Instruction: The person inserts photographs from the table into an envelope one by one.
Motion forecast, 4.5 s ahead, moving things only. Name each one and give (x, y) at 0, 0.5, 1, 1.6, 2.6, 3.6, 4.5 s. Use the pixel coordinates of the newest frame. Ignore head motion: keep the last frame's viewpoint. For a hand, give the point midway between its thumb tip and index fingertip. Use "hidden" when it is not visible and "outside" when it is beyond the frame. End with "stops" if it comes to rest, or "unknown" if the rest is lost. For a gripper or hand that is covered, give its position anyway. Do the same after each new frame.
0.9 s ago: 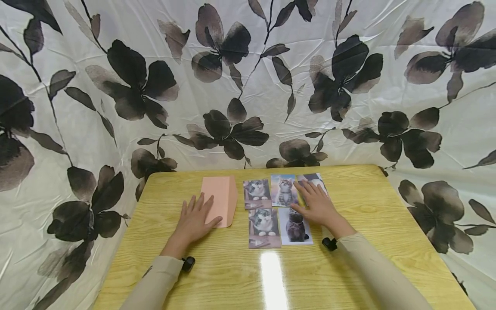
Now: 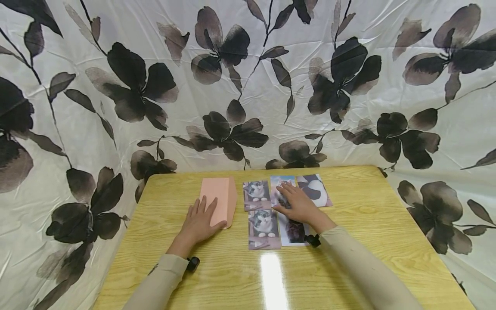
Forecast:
right hand: (268, 196) (263, 198) (261, 197) (260, 198) (259, 199) (258, 198) (259, 194)

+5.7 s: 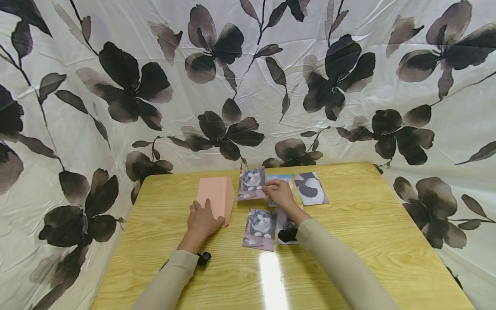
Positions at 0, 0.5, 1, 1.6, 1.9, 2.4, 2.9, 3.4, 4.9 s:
gray and white cat photo: (252, 184) (244, 189) (240, 192) (237, 193) (236, 193) (235, 194) (236, 194) (236, 193) (229, 195)
right hand: (255, 186) (248, 190) (243, 191) (240, 190) (238, 190) (238, 190) (239, 190) (238, 189) (226, 192)

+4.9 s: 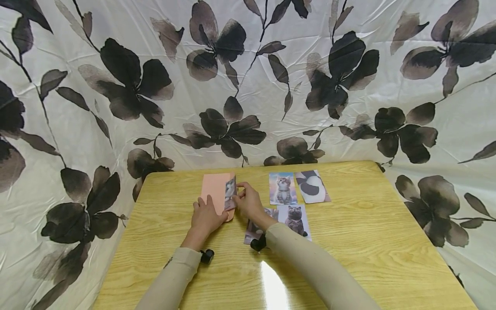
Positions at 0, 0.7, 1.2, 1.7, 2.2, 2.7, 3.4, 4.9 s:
right hand: (228, 190) (228, 194) (225, 196) (223, 196) (222, 197) (222, 196) (222, 196) (260, 185)

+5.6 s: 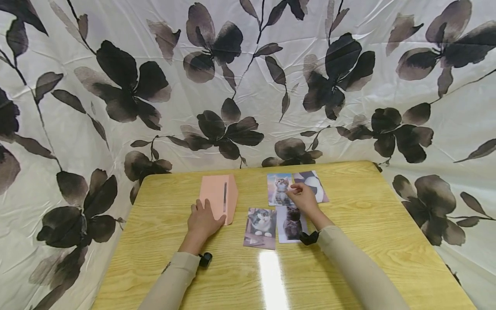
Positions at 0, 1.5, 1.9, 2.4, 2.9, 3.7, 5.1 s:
kitten photo with blue background: (281, 189) (282, 189) (281, 188) (281, 189) (279, 188) (277, 188) (260, 184)
right hand: (281, 189) (283, 195) (283, 195) (283, 195) (282, 192) (280, 190) (263, 188)

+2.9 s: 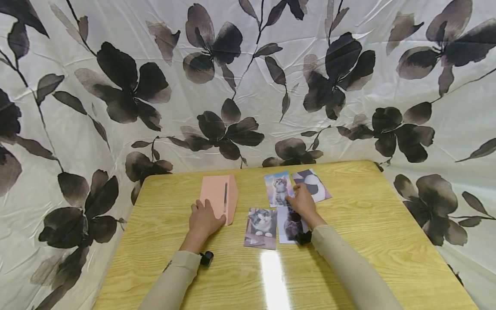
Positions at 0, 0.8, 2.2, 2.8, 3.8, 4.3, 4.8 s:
kitten photo with blue background: (279, 189) (278, 188) (260, 184) (248, 187) (238, 191) stops
right hand: (282, 192) (280, 190) (263, 188) (252, 190) (242, 194) (239, 193) (238, 193)

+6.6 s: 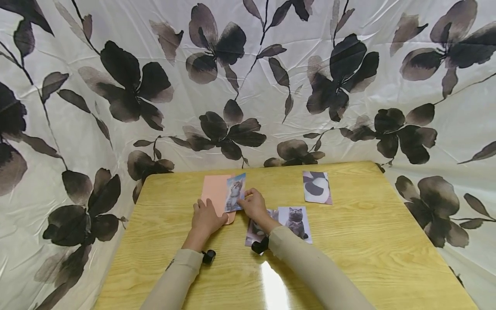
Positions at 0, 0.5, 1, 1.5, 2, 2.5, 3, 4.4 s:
right hand: (234, 198) (231, 197) (231, 193) (230, 193) (230, 194) (228, 196) (225, 198) (222, 199)

